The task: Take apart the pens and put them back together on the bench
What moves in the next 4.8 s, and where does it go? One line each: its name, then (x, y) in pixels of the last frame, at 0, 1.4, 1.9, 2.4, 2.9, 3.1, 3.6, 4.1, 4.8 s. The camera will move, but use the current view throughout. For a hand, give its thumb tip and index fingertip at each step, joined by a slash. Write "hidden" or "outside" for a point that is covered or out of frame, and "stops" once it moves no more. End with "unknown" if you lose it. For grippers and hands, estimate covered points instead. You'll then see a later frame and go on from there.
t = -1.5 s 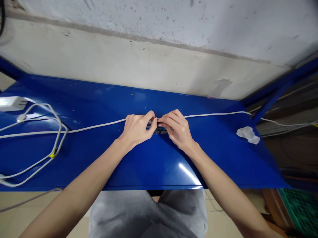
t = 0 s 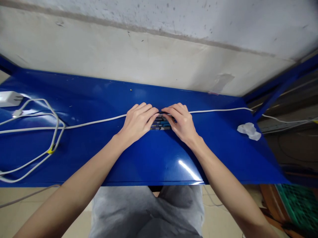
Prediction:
clear pen barrel: hidden (158, 126) (152, 148) (154, 148) (152, 147) (151, 144) (153, 149) (155, 149) (157, 148)
black ink refill: hidden (183, 110) (175, 157) (164, 153) (164, 154) (164, 155) (164, 154) (161, 155) (161, 155)
gray pen grip section: hidden hidden (172, 137) (173, 132) (172, 131) (172, 133) (170, 133) (167, 138) (163, 146)
left hand: (158, 114)/(157, 115) (164, 114)/(166, 115) (163, 141)/(161, 135) (164, 136)/(160, 135) (162, 132)/(162, 135) (162, 129)/(160, 133) (159, 140)/(149, 147) (160, 140)/(151, 149) (168, 131)/(156, 143)
right hand: (165, 114)/(161, 113) (190, 97)/(185, 101) (164, 154)/(164, 153) (164, 143)/(163, 143) (164, 144)/(166, 140) (163, 147)/(166, 146) (161, 146)/(163, 144) (160, 131)/(163, 133) (175, 139)/(172, 135)

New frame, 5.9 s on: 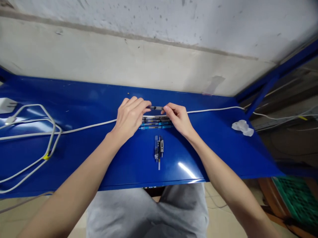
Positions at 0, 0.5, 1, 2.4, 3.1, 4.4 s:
clear pen barrel: (154, 108) (151, 110) (151, 114) (155, 111) (147, 108) hidden
gray pen grip section: (160, 108) (157, 111) (157, 114) hidden (175, 109) (170, 131)
left hand: (149, 108)/(152, 104) (141, 111)/(147, 114) (143, 117)/(148, 118) (154, 112)/(156, 111) (140, 108)/(147, 111) (167, 127)/(157, 133)
right hand: (163, 106)/(163, 116) (161, 110)/(158, 112) (161, 111)/(158, 114) (163, 112)/(158, 112) (171, 107)/(168, 112) (159, 143)/(161, 144)

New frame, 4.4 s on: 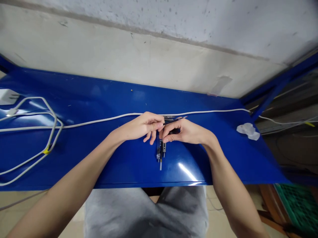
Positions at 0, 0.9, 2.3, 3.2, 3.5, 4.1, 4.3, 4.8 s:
clear pen barrel: hidden (149, 134) (144, 136) (142, 134) (142, 134) (138, 135) (142, 132) (141, 125)
gray pen grip section: (174, 131) (174, 127) (170, 119) (169, 127) (169, 118) (168, 147) stops
black ink refill: hidden (167, 130) (169, 131) (165, 129) (165, 130) (166, 125) (167, 121) (165, 131)
left hand: (171, 126)/(161, 133) (167, 134)/(160, 140) (166, 133)/(153, 137) (164, 134)/(156, 139) (163, 133)/(151, 138) (161, 130)/(151, 134) (162, 128)/(153, 133) (158, 113)/(165, 110)
right hand: (162, 143)/(163, 144) (162, 138)/(165, 135) (166, 123)/(163, 120) (159, 141)/(160, 136) (163, 124)/(164, 120) (170, 141)/(168, 136) (166, 122)/(162, 115) (171, 110)/(170, 120)

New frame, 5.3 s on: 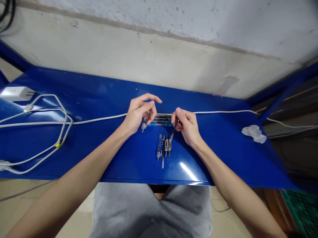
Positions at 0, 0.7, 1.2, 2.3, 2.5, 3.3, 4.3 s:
clear pen barrel: (145, 123) (145, 124) (146, 124) (145, 127) (143, 132) (152, 145) (157, 145)
black ink refill: (174, 130) (169, 131) (168, 135) (165, 146) (166, 144) (165, 145) (166, 149)
left hand: (157, 101)/(161, 103) (161, 107)/(165, 105) (163, 108)/(166, 107) (164, 109)/(165, 111) (165, 119)/(166, 120) (159, 143)/(155, 140) (159, 145)/(157, 139)
right hand: (177, 107)/(173, 123) (169, 112)/(169, 125) (167, 115)/(168, 128) (163, 122)/(165, 132) (166, 120)/(169, 129) (164, 122)/(169, 130) (167, 120)/(170, 128)

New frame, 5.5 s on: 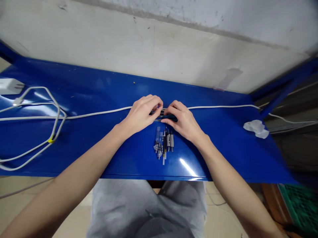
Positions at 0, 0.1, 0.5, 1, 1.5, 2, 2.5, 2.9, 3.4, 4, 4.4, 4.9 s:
left hand: (160, 107)/(161, 110) (160, 107)/(161, 110) (160, 106)/(161, 110) (162, 111)/(161, 115) (166, 113)/(163, 115) (162, 105)/(157, 111) (158, 105)/(157, 113) (155, 103)/(155, 111) (157, 103)/(156, 111) (161, 104)/(156, 113) (162, 105)/(157, 112) (165, 108)/(158, 110)
right hand: (161, 120)/(164, 117) (160, 122)/(164, 118) (162, 122)/(164, 120) (163, 121)/(164, 120) (165, 116)/(166, 116) (168, 110)/(168, 109) (168, 109)/(167, 111) (166, 104)/(163, 106) (167, 106)/(164, 105) (168, 107)/(165, 110) (166, 108)/(162, 109) (174, 106)/(168, 108)

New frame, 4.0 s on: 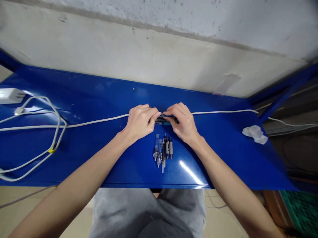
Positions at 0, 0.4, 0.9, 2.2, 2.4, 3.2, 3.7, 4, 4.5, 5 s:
blue pen barrel: (162, 114) (161, 115) (158, 115) (160, 113) (155, 112) (147, 116) hidden hidden hidden hidden
blue and black pen grip section: (167, 114) (169, 114) (170, 114) (175, 113) (175, 113) (175, 128) (176, 138) (175, 136) (173, 137) (171, 137)
dark ink refill with clear end: hidden hidden hidden hidden (164, 111) (162, 108) (171, 136) (171, 136) (170, 135) (168, 136)
left hand: (160, 112)/(155, 120) (161, 113)/(157, 119) (164, 116)/(158, 117) (161, 114)/(161, 114) (156, 109)/(157, 112) (157, 112)/(155, 119) (168, 140)/(162, 147) (167, 141)/(161, 146) (166, 139)/(160, 146) (166, 139)/(158, 145)
right hand: (167, 115)/(164, 118) (165, 116)/(161, 116) (173, 114)/(167, 116) (168, 114)/(163, 115) (174, 111)/(169, 113) (161, 135)/(156, 138) (169, 150)/(167, 146) (166, 151)/(167, 147) (162, 150)/(161, 148) (160, 150)/(158, 147)

